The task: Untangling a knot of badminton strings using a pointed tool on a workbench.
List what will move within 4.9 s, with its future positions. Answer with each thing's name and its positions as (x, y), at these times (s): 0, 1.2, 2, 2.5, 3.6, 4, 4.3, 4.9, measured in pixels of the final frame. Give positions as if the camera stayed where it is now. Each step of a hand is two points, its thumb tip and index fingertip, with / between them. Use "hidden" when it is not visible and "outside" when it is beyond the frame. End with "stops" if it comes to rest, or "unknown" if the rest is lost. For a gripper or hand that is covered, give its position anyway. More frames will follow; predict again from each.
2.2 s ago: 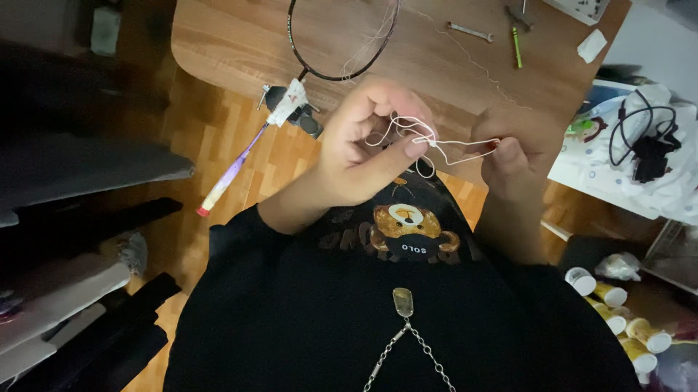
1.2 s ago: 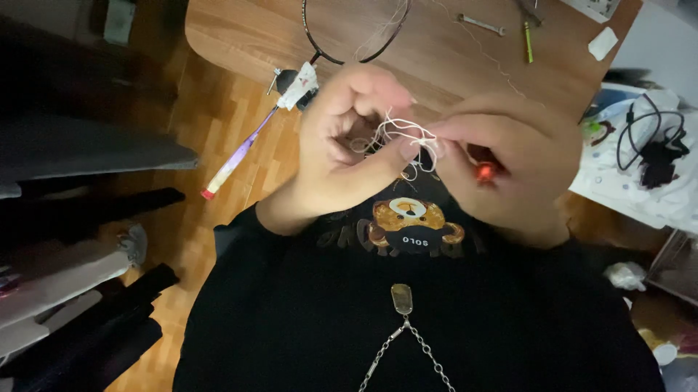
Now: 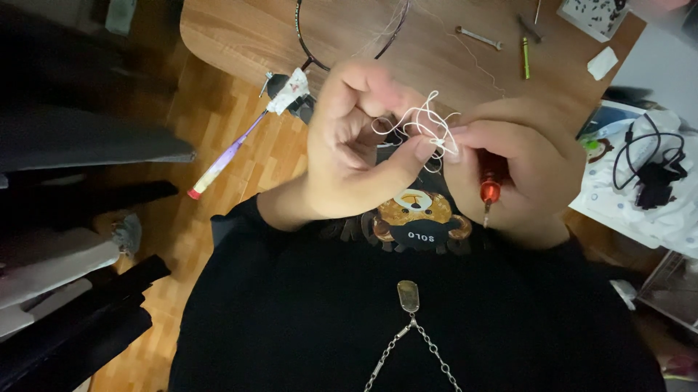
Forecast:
tangled white badminton string: (436, 135) (438, 131) (433, 131) (455, 127) (440, 126) (437, 120) (451, 109) (450, 99)
red-handled awl: (490, 188) (489, 177) (470, 185) (502, 165) (494, 143) (503, 140) (516, 138) (490, 174)
left hand: (425, 146)/(394, 99) (426, 142)/(383, 112) (427, 140)/(390, 115) (436, 136)/(439, 112) (435, 132)/(421, 122) (413, 109)/(409, 98) (431, 126)/(419, 112) (433, 129)/(434, 97)
right hand: (450, 133)/(462, 131) (451, 129)/(465, 128) (454, 125)/(457, 129) (474, 122)/(479, 114) (442, 128)/(453, 126) (453, 129)/(454, 126) (459, 121)/(464, 112) (452, 121)/(463, 108)

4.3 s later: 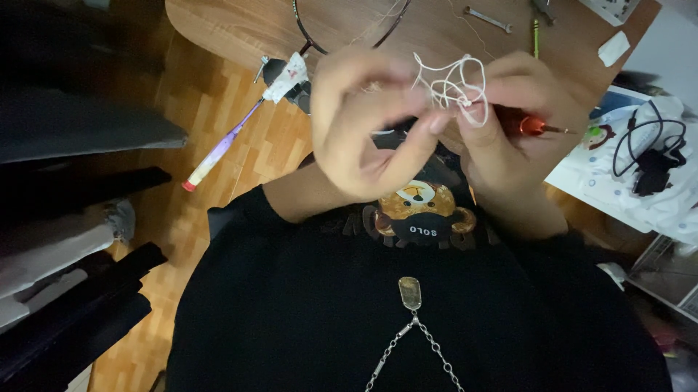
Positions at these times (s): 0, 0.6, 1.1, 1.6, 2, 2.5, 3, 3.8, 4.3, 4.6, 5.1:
tangled white badminton string: (460, 94) (459, 82) (461, 81) (461, 89) (468, 100) (461, 108) (459, 100) (425, 76) (421, 88) stops
red-handled awl: (529, 126) (500, 165) (503, 169) (549, 149) (550, 142) (544, 144) (540, 151) (477, 130) (464, 130) (456, 130) (443, 130)
left hand: (437, 112)/(425, 97) (439, 115)/(443, 80) (445, 115)/(445, 82) (440, 115)/(449, 85) (450, 136)/(460, 107) (448, 135)/(450, 113) (445, 129)/(443, 123) (416, 104)/(416, 86) (420, 111)/(409, 95) stops
right hand: (467, 106)/(473, 96) (460, 106)/(473, 92) (480, 104)/(505, 74) (493, 108)/(503, 74) (488, 105)/(501, 94) (479, 106)/(493, 97) (465, 117)/(491, 105) (485, 143)/(492, 87) (446, 135)/(443, 107) stops

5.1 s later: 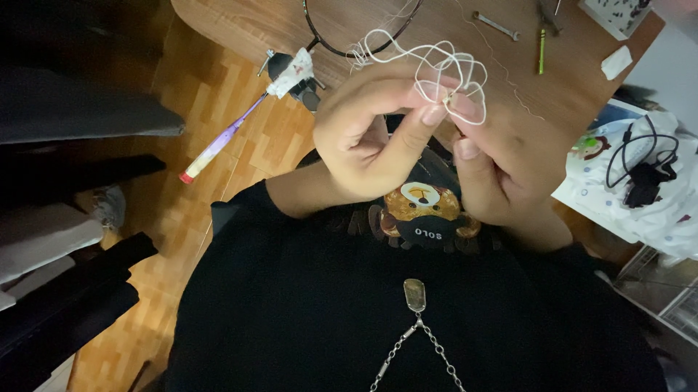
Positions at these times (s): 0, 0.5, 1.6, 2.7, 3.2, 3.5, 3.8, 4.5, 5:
tangled white badminton string: (448, 87) (448, 92) (452, 100) (446, 100) (461, 91) (442, 84) (440, 86) (447, 94) (444, 71)
red-handled awl: (460, 131) (468, 132) (483, 138) (472, 141) (502, 108) (468, 122) (460, 121) (466, 126) (469, 104)
left hand: (437, 108)/(432, 92) (439, 111)/(435, 98) (443, 116)/(442, 108) (443, 112)/(436, 107) (449, 113)/(446, 98) (434, 104)/(428, 89) (431, 102)/(423, 89) (439, 103)/(435, 96) (432, 91)/(428, 79)
right hand: (463, 136)/(458, 107) (471, 136)/(466, 112) (503, 149)/(469, 136) (488, 139)/(454, 134) (510, 125)/(491, 96) (472, 121)/(467, 89) (467, 123)/(462, 95) (480, 125)/(445, 124) (475, 113)/(482, 75)

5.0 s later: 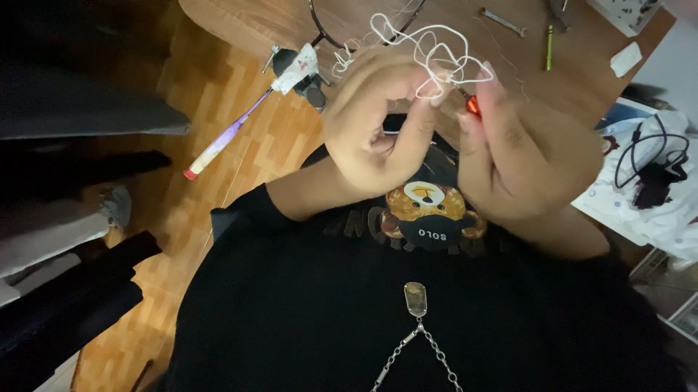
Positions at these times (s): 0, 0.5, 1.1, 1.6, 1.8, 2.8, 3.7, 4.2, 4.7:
tangled white badminton string: (448, 72) (448, 95) (455, 86) (479, 87) (519, 75) (462, 99) (465, 42) (484, 120) (493, 119)
red-handled awl: (473, 106) (478, 129) (476, 115) (491, 115) (512, 110) (465, 116) hidden hidden hidden
left hand: (436, 92)/(431, 80) (439, 105)/(438, 93) (444, 99)/(444, 86) (450, 109)/(451, 98) (440, 90)/(441, 86) (450, 109)/(482, 70) (342, 59)/(365, 19) (414, 111)/(413, 83) (417, 110)/(411, 115)
right hand: (479, 115)/(486, 76) (500, 112)/(468, 143) (473, 124)/(475, 95) (487, 129)/(484, 104) (520, 121)/(497, 102) (471, 117)/(455, 103) unknown

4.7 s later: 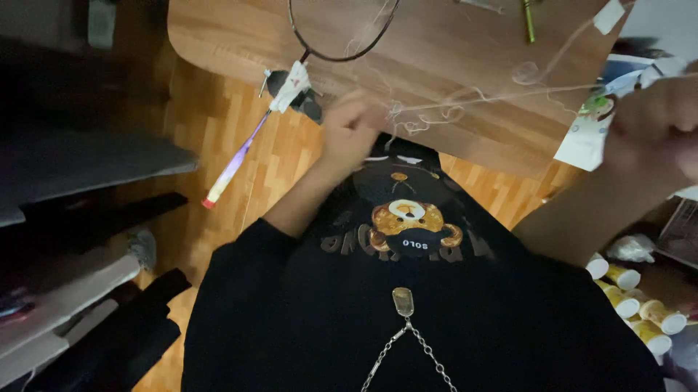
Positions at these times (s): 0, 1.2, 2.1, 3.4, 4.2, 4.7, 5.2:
tangled white badminton string: (469, 102) (538, 64) (441, 86) (416, 132) (405, 121) (395, 87) (393, 116)
red-handled awl: hidden (554, 80) hidden (417, 138) (423, 139) (419, 156) (503, 141)
left hand: (386, 109)/(382, 114) (254, 101)/(253, 112) (416, 96)/(409, 118) (392, 118)/(358, 139) (367, 130)/(385, 77) (392, 146)/(401, 129) (345, 135)/(372, 152)
right hand: outside (595, 67)/(539, 96) (457, 94)/(447, 114) (438, 112)/(421, 148) (427, 145)/(413, 122) (437, 160)/(412, 136) (465, 171)/(452, 126)

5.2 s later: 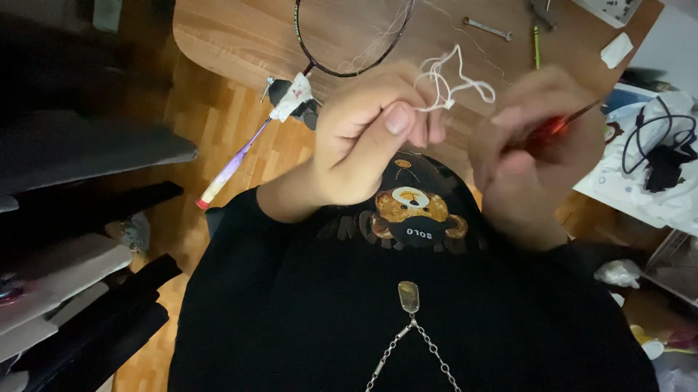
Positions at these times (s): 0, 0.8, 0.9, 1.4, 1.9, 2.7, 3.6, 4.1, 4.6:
tangled white badminton string: (448, 94) (476, 123) (473, 123) (465, 128) (480, 124) (466, 122) (461, 137) (454, 144) (451, 144)
red-handled awl: (553, 127) (530, 138) (529, 142) (512, 156) (537, 114) (533, 114) (527, 133) (472, 168) hidden
left hand: (400, 108)/(418, 131) (450, 143)/(453, 117) (466, 138)/(458, 112) (451, 139)/(446, 126) (465, 122)/(457, 114) (458, 125)/(446, 121) (457, 137)/(455, 124) (445, 148)/(445, 132) (450, 145)/(443, 133)
right hand: (511, 155)/(499, 113) (470, 130)/(490, 114) (474, 133)/(490, 120) (460, 128)/(476, 130) (491, 126)/(492, 121) (486, 126)/(481, 129) (475, 142)/(481, 138) (479, 162)/(478, 139) (470, 160)/(468, 145)

